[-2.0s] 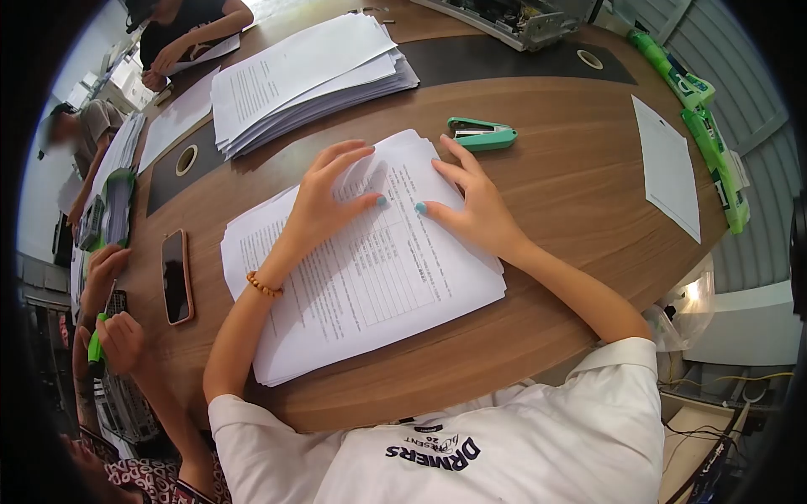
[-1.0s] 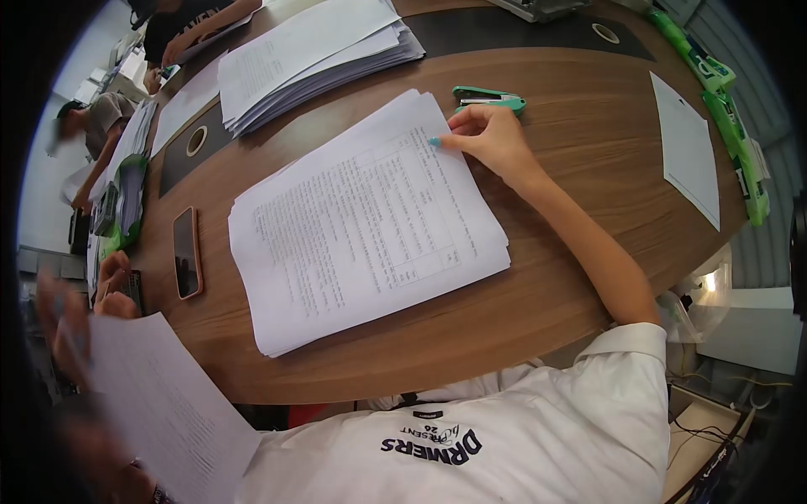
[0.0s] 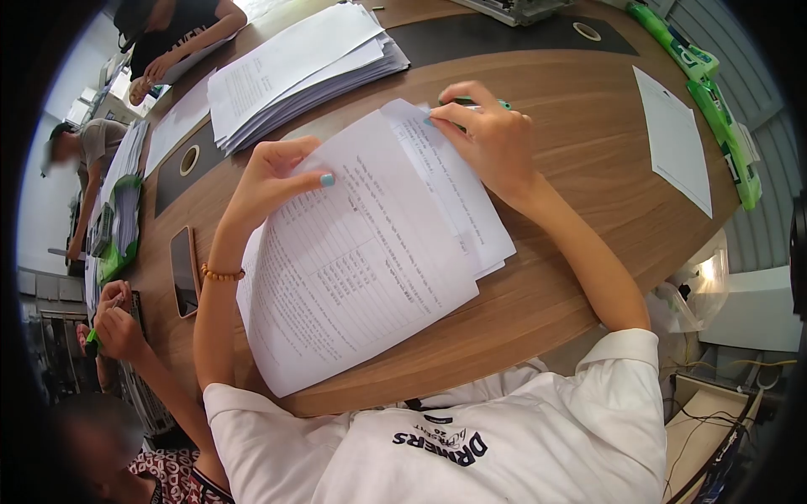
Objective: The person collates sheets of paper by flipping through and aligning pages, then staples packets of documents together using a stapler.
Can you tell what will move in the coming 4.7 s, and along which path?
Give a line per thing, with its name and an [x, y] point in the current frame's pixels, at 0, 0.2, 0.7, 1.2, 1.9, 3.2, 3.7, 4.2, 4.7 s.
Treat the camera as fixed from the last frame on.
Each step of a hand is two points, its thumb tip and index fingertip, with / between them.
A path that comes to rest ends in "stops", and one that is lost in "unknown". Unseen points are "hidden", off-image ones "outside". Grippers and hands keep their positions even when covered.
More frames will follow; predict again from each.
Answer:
bunch of printed paper sheets: [353, 258] [357, 255] [179, 353] [256, 362] [371, 278] [355, 276] [325, 284] [205, 387] [377, 256]
left hand: [329, 184]/[335, 166] [337, 175]/[343, 155] [154, 308]/[146, 289] [156, 225]/[148, 195] [356, 192]/[356, 179] [318, 194]/[331, 164] [271, 247]/[269, 230] [95, 289]/[80, 258] [358, 181]/[364, 171]
right hand: [437, 121]/[438, 114] [419, 127]/[421, 119] [437, 170]/[454, 136] [434, 147]/[436, 140] [428, 116]/[432, 112] [440, 133]/[438, 120] [440, 139]/[449, 120] [430, 147]/[434, 137] [434, 142]/[422, 156]

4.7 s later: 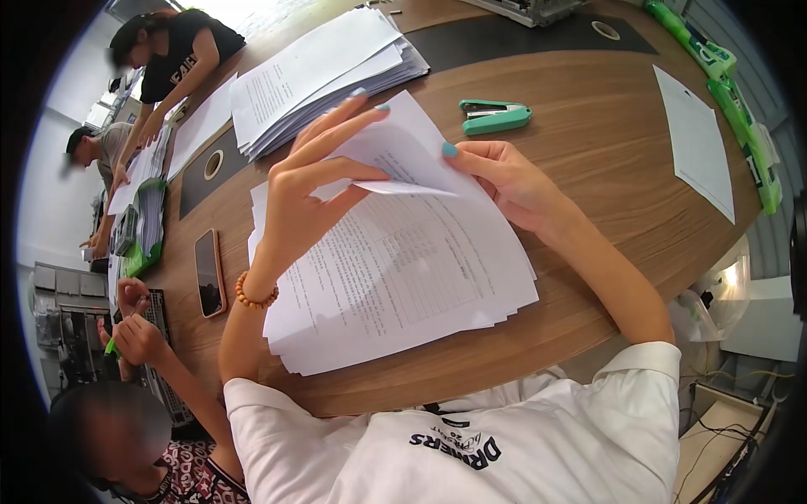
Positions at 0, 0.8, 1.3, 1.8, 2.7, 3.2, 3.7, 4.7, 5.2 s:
bunch of printed paper sheets: [397, 265] [201, 403] [332, 277] [238, 140] [284, 97] [297, 116] [270, 137] [276, 118] [292, 97]
left hand: [377, 191]/[383, 181] [143, 278]/[145, 281] [278, 216]/[279, 227] [57, 150]/[68, 123] [219, 161]/[237, 138] [272, 215]/[239, 182] [243, 211]/[232, 194] [261, 205]/[262, 193] [252, 200]/[255, 188]
right hand: [452, 151]/[442, 164] [454, 135]/[455, 134] [345, 218]/[333, 203] [447, 129]/[439, 89] [388, 106]/[393, 88] [417, 116]/[416, 87] [389, 133]/[389, 108] [375, 160]/[368, 141] [393, 178]/[385, 157]

